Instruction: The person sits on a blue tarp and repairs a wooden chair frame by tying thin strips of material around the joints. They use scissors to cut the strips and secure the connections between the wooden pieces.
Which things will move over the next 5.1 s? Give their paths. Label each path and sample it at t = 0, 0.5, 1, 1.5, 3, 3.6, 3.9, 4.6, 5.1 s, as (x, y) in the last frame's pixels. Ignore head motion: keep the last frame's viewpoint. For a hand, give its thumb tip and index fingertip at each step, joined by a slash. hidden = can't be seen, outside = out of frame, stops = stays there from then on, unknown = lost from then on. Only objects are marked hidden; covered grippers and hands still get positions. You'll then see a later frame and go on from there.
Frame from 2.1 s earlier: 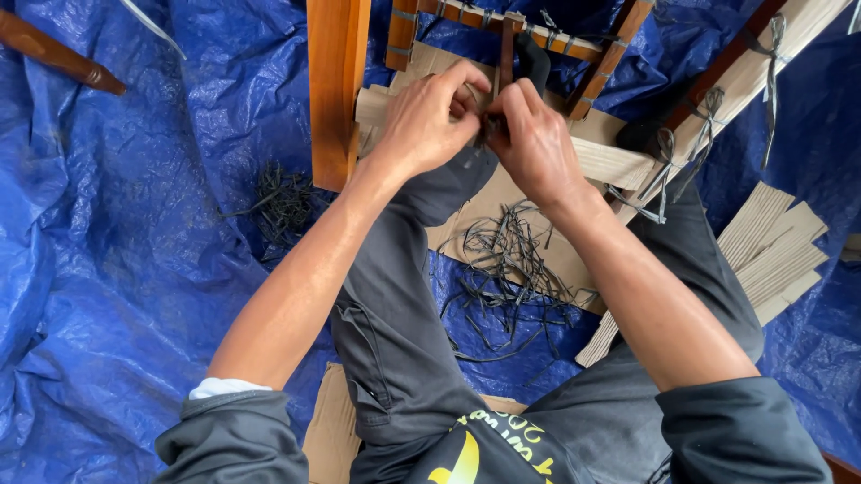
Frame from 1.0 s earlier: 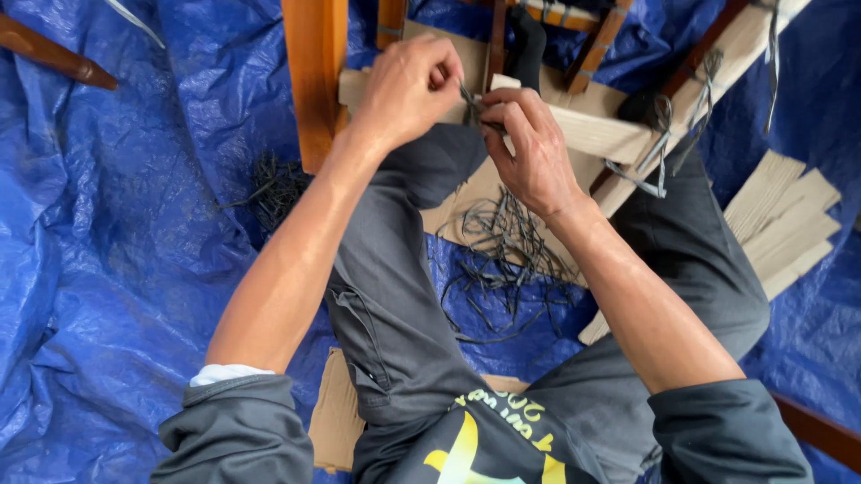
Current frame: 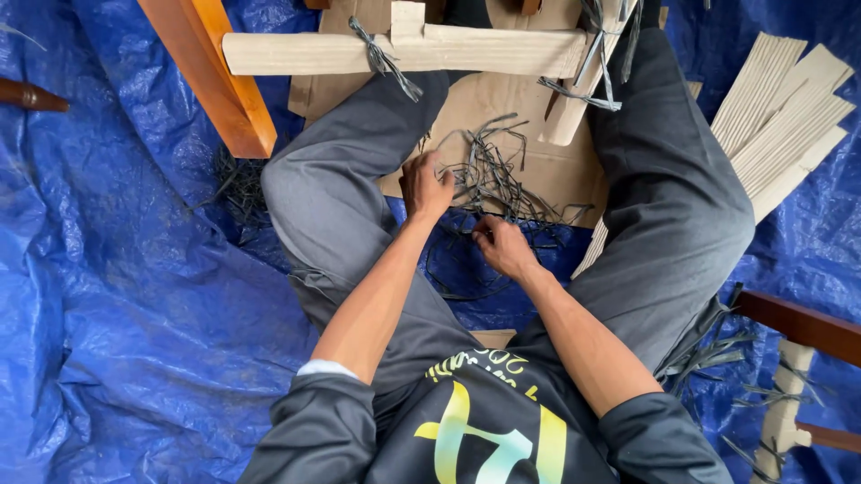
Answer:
gray plastic tying strip: hidden (458, 191) (465, 205) (466, 196) (437, 41) (433, 75) (418, 78) (417, 56) (417, 78)
left hand: (451, 180)/(438, 159) (456, 164)/(456, 149) (458, 163)/(464, 163) (467, 172)/(468, 178) (432, 79)/(450, 75) (422, 66)/(432, 59) (423, 82)/(433, 99) (390, 48)/(394, 67) (422, 87)/(421, 80)
right hand: (478, 236)/(477, 230) (484, 225)/(481, 223) (486, 205)/(488, 184) (476, 208)/(472, 198) (431, 16)/(449, 22) (421, 24)/(427, 26) (422, 64)/(414, 54) (425, 75)/(426, 71) (434, 86)/(423, 70)

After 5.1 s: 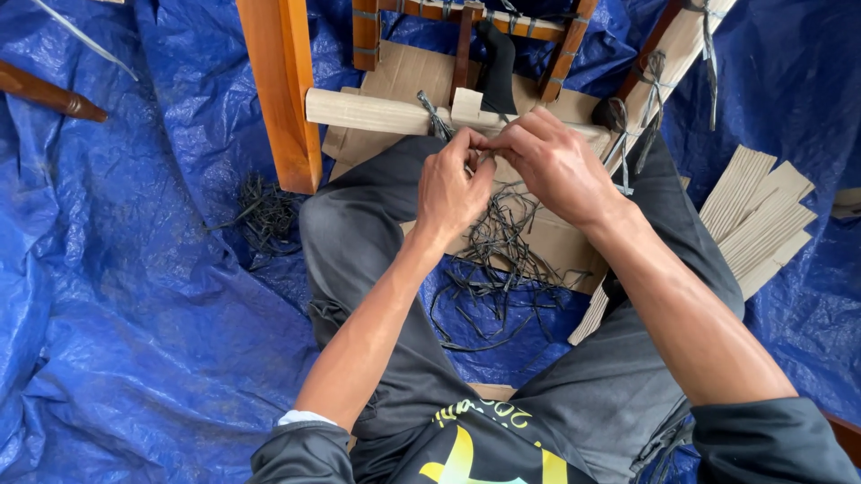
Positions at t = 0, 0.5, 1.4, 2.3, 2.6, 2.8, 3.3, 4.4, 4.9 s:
gray plastic tying strip: (487, 148) (484, 133) (491, 118) (502, 116) (512, 115) stops
left hand: (489, 156)/(488, 149) (466, 136)/(471, 143) (464, 172)/(472, 174) (501, 109)/(498, 106) (498, 112)/(499, 110) (504, 115)/(504, 111) (505, 116)/(501, 113) (493, 121)/(492, 115) (488, 110)/(489, 109)
right hand: (502, 157)/(496, 143) (511, 115)/(512, 113) (492, 142)/(492, 123) (502, 142)/(501, 134) (513, 133)/(514, 123) (517, 125)/(520, 125) (514, 125)/(509, 128) (507, 126)/(506, 129) (514, 137)/(526, 136)

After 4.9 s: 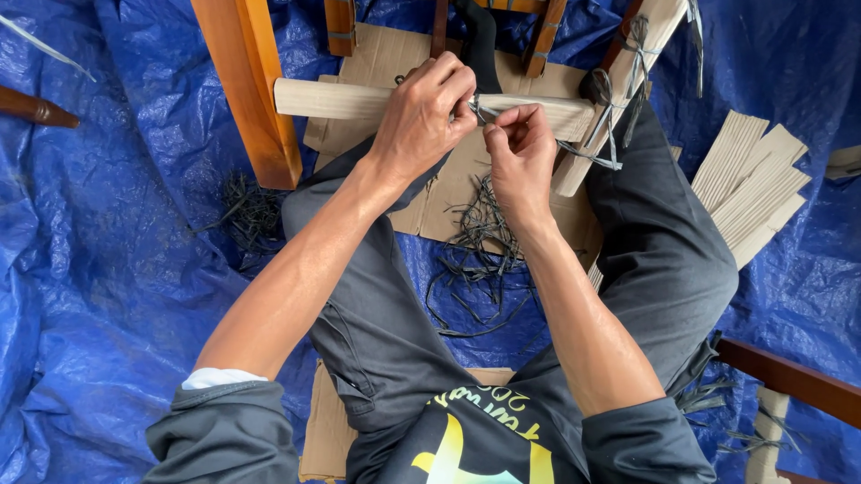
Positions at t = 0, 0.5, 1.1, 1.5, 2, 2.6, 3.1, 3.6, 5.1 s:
gray plastic tying strip: hidden hidden hidden hidden hidden hidden (534, 220) (516, 225) (515, 152)
left hand: (460, 100)/(460, 99) (472, 144)/(476, 135) (455, 246)/(450, 242) (458, 219)/(458, 215) (457, 224)/(452, 207) (480, 214)/(481, 217) (418, 181)/(421, 180) (459, 230)/(452, 226) (520, 108)/(517, 90)
right hand: (491, 126)/(503, 124) (521, 205)/(528, 209) (507, 260)/(506, 250) (518, 230)/(515, 221) (525, 224)/(518, 221) (510, 230)/(492, 236) (543, 223)/(532, 237) (526, 232)/(513, 227) (529, 127)/(518, 126)

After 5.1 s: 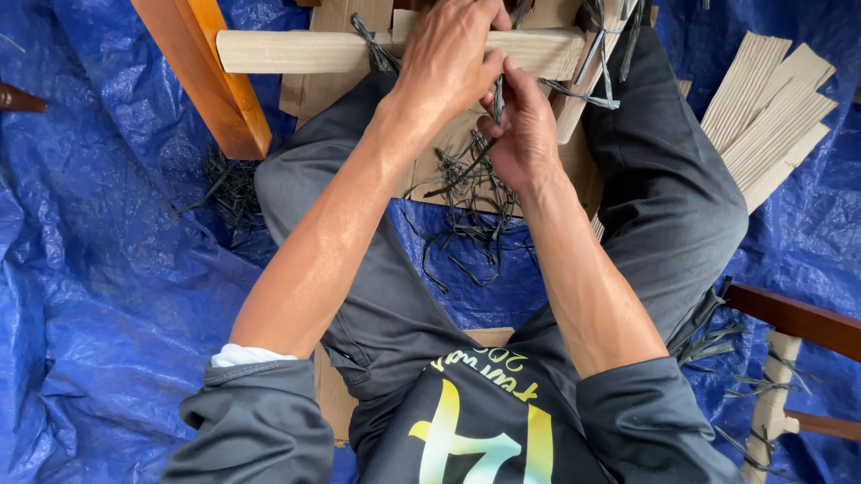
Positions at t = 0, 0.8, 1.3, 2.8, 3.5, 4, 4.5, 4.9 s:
scissors with black and teal handles: hidden hidden hidden hidden hidden (619, 312) (538, 210) (536, 197)
gray plastic tying strip: (499, 97) (512, 91) (544, 25) (498, 94) (484, 71) (492, 80) (483, 79) (483, 82)
right hand: (512, 67)/(501, 67) (517, 115)/(512, 108) (563, 46)/(553, 18) unknown

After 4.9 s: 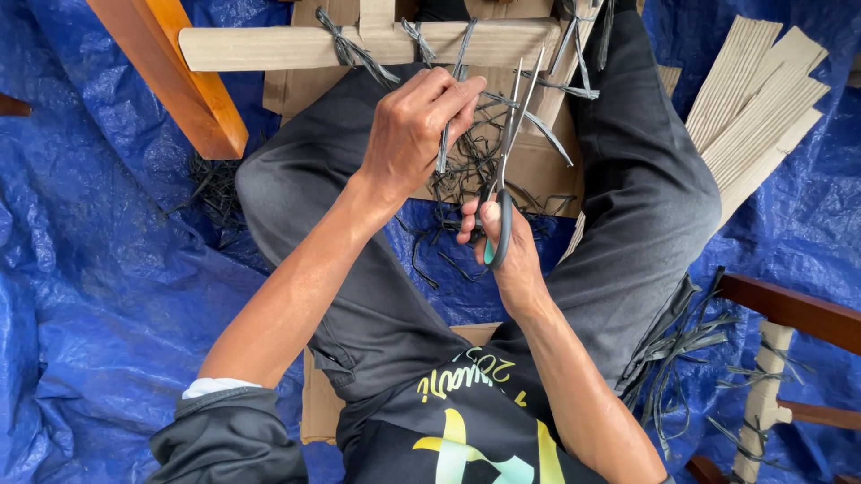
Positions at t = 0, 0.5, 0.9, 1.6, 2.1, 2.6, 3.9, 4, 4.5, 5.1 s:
scissors with black and teal handles: (500, 186) (473, 221) (455, 248) stops
gray plastic tying strip: (461, 71) (459, 69) (459, 70) (478, 115) (226, 203) hidden hidden hidden hidden hidden
gray plastic tying strip: hidden hidden hidden hidden hidden hidden hidden hidden (465, 107) (481, 78)
left hand: (467, 102)/(481, 79) (467, 100)/(477, 82) (475, 177)/(494, 143) (505, 166)/(505, 140) (243, 223)/(242, 215) (282, 183)/(261, 164) (269, 241)/(261, 240) (266, 241)/(258, 239) (334, 183)/(325, 172) (481, 67)/(482, 30)
right hand: (488, 202)/(466, 211) (452, 243)/(459, 253) (455, 256)/(476, 245) (453, 264)/(470, 245) (481, 252)/(488, 255) (459, 231)/(467, 227) (532, 132)/(535, 113) (530, 134)/(534, 116) (468, 118)/(461, 117) (495, 68)/(482, 74)

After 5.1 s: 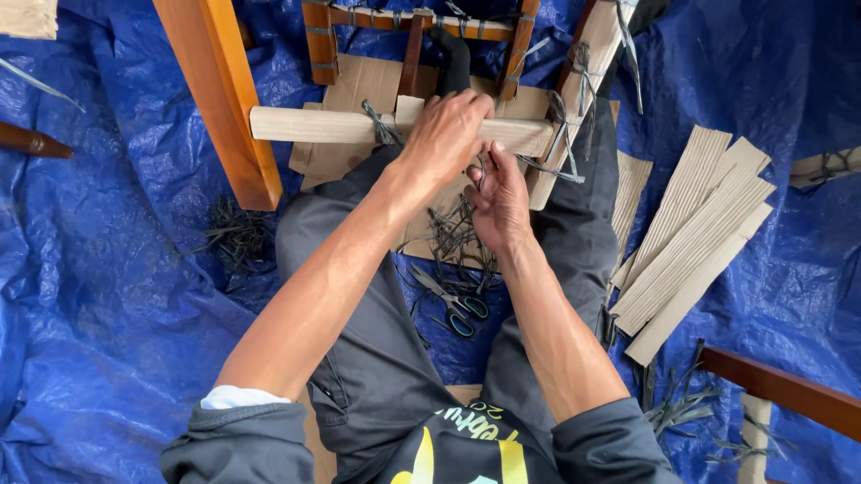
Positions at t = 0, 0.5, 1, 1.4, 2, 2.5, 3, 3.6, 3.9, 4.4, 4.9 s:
gray plastic tying strip: (484, 151) (478, 132) (477, 122) (477, 129) (493, 111) (486, 122) (475, 141) (475, 137) (474, 140) (478, 128) (480, 136)
left hand: (484, 142)/(486, 112) (489, 97)/(479, 88) (485, 105)/(483, 104) (482, 122)/(482, 120) (474, 117)/(478, 111) (487, 101)/(478, 96) (497, 110)/(483, 112) (480, 153)/(475, 162) (482, 153)/(476, 163) (467, 176)/(468, 176) (464, 165)/(462, 171)
right hand: (497, 144)/(486, 147) (490, 134)/(480, 155) (480, 155)/(463, 158) (486, 155)/(482, 162) (516, 40)/(513, 51) (473, 155)/(484, 139) (468, 175)/(460, 186) (479, 182)/(481, 182) (492, 150)/(477, 128) (492, 76)/(501, 78) (484, 77)/(486, 82)

